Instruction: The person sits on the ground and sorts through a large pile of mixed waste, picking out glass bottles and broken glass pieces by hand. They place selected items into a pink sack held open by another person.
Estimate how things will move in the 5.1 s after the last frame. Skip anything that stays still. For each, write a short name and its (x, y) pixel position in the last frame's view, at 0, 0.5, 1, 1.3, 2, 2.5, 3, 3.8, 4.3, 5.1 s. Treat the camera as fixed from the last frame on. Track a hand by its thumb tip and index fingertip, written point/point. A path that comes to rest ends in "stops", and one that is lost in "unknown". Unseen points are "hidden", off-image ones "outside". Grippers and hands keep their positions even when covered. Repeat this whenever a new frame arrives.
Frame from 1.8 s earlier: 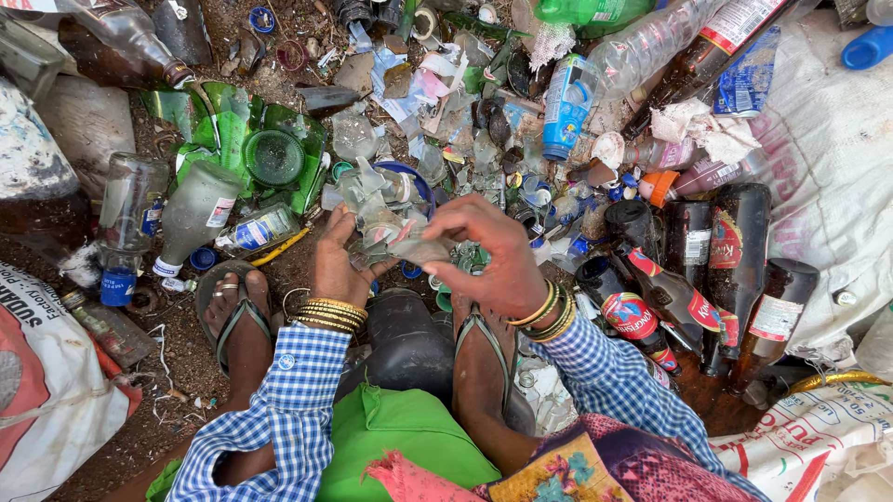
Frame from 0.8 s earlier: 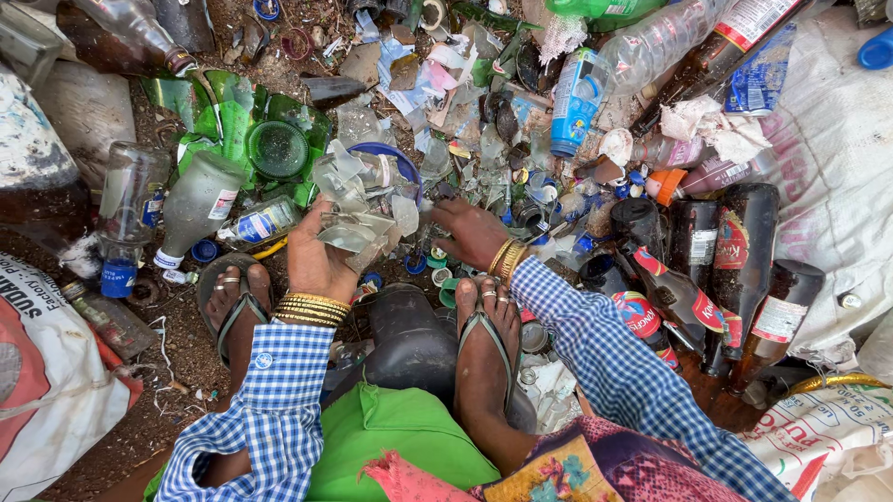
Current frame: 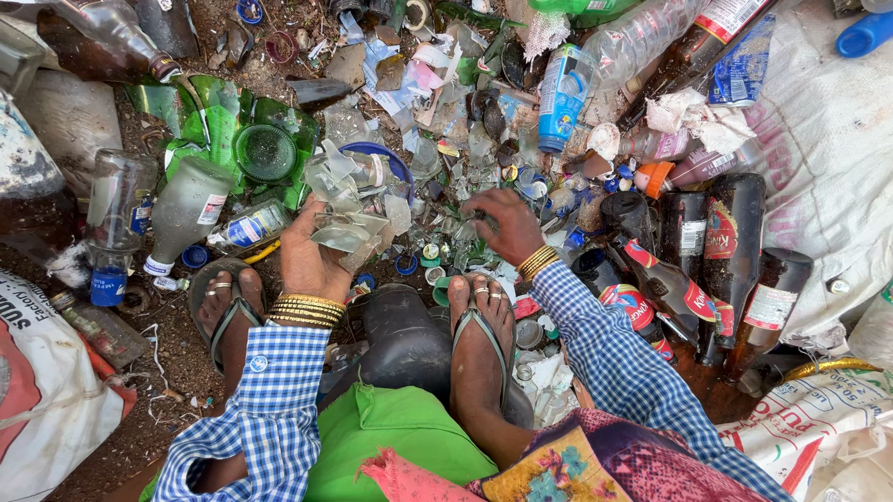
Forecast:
bunch of clear glass shards: (352, 205) (350, 206) (355, 205) (357, 205) (357, 209) (359, 208) (389, 237) (408, 243) (345, 210) (371, 212)
frosted glass shard: hidden hidden hidden hidden (520, 235) (528, 234) (433, 263) hidden hidden hidden
left hand: (315, 204)/(331, 186) (315, 204)/(332, 183) (318, 203)/(335, 180) (320, 203)/(335, 182) (320, 206)/(335, 184) (322, 206)/(337, 187) (365, 231)/(381, 212) (364, 233)/(383, 214) (298, 203)/(325, 187) (326, 209)/(346, 192)
right hand: (476, 226)/(468, 211) (468, 253)/(463, 230) (597, 200)/(573, 206) (502, 199)/(492, 212) (504, 244)/(517, 232) (533, 236)/(534, 223) (454, 276)/(444, 255) (491, 212)/(482, 185) (465, 252)/(456, 233) (508, 242)/(505, 230)

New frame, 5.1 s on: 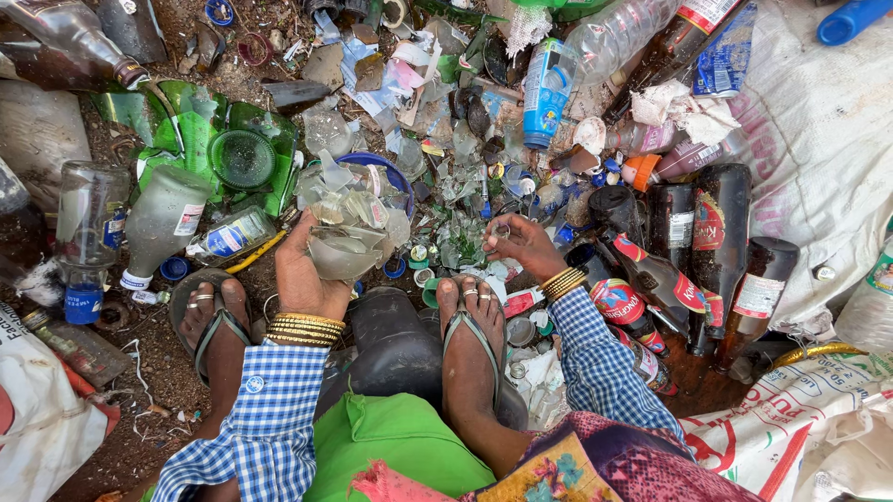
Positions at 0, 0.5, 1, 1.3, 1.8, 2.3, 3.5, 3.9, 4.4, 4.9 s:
small clear glass pieces: (501, 233) (497, 232) (493, 232) (491, 226) (493, 224) hidden (532, 206) (532, 196) (542, 191) (519, 198)
right hand: (494, 239)/(490, 227) (477, 250)/(489, 223) (495, 230)/(495, 225) (472, 233)/(478, 229) (480, 232)/(480, 222) (461, 244)/(466, 229) (516, 201)/(513, 197) (519, 192)/(517, 184) (534, 188)/(532, 186) (476, 204)/(490, 197)

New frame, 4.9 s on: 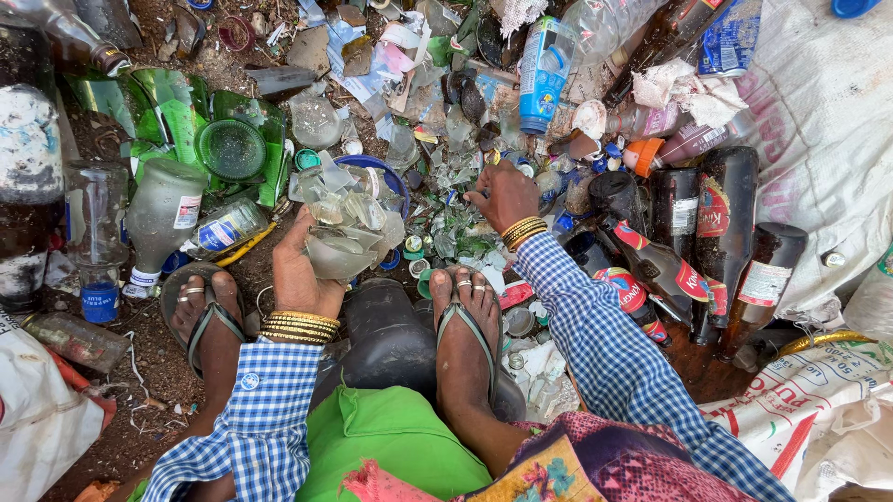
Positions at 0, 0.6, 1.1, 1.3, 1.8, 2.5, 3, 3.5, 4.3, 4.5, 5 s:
bunch of clear glass shards: (347, 218) (343, 220) (365, 245) (372, 248) (335, 222) (313, 217) (311, 215) (319, 218) (327, 223) (331, 226) (324, 229)
small clear glass pieces: (514, 191) (486, 200) (371, 252) hidden hidden hidden hidden hidden hidden hidden hidden
clear glass fragments: hidden hidden hidden hidden hidden hidden hidden (540, 178) (561, 147) (504, 130) (583, 138)
left hand: (304, 218)/(321, 194) (299, 219)/(317, 195) (339, 234)/(359, 216) (339, 235)/(360, 216) (290, 212)/(317, 193) (263, 216)/(294, 196) (263, 215)/(293, 199) (270, 212)/(298, 197) (280, 215)/(309, 203) (284, 220)/(313, 209) (276, 222)/(306, 210)
right hand: (471, 198)/(485, 191) (481, 204)/(494, 201) (384, 264)/(367, 249) (406, 271)/(361, 254) (470, 171)/(462, 160) (474, 154)/(476, 143) (452, 145)/(444, 106) (547, 164)/(531, 162) (543, 144)/(552, 138) (501, 148)/(513, 119) (591, 139)/(578, 123)

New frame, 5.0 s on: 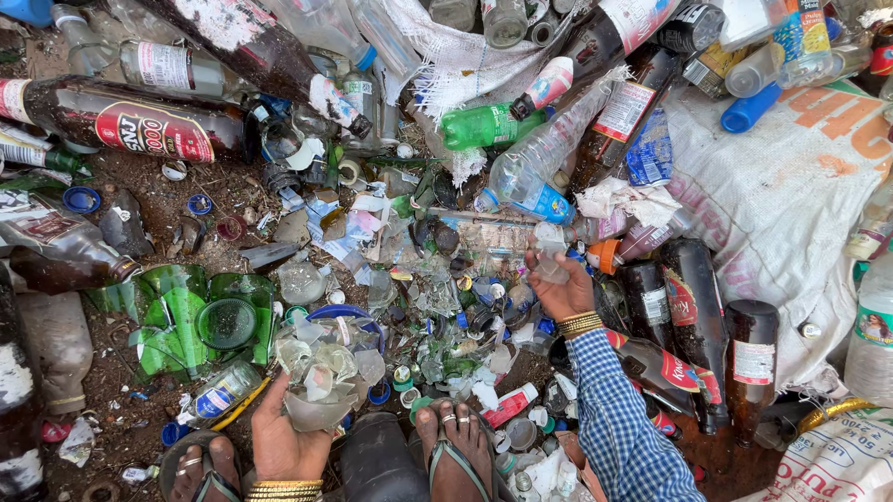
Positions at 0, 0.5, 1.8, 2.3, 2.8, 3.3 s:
bunch of clear glass shards: (325, 372) (327, 375) (232, 359) outside hidden hidden
clear glass fragments: (550, 255) (517, 261) hidden hidden hidden hidden
left hand: (281, 374)/(308, 356) (282, 375)/(309, 357) (201, 383)/(229, 341) outside unknown
right hand: (556, 257)/(543, 243) (517, 264)/(514, 252) (326, 276)/(325, 246) outside unknown

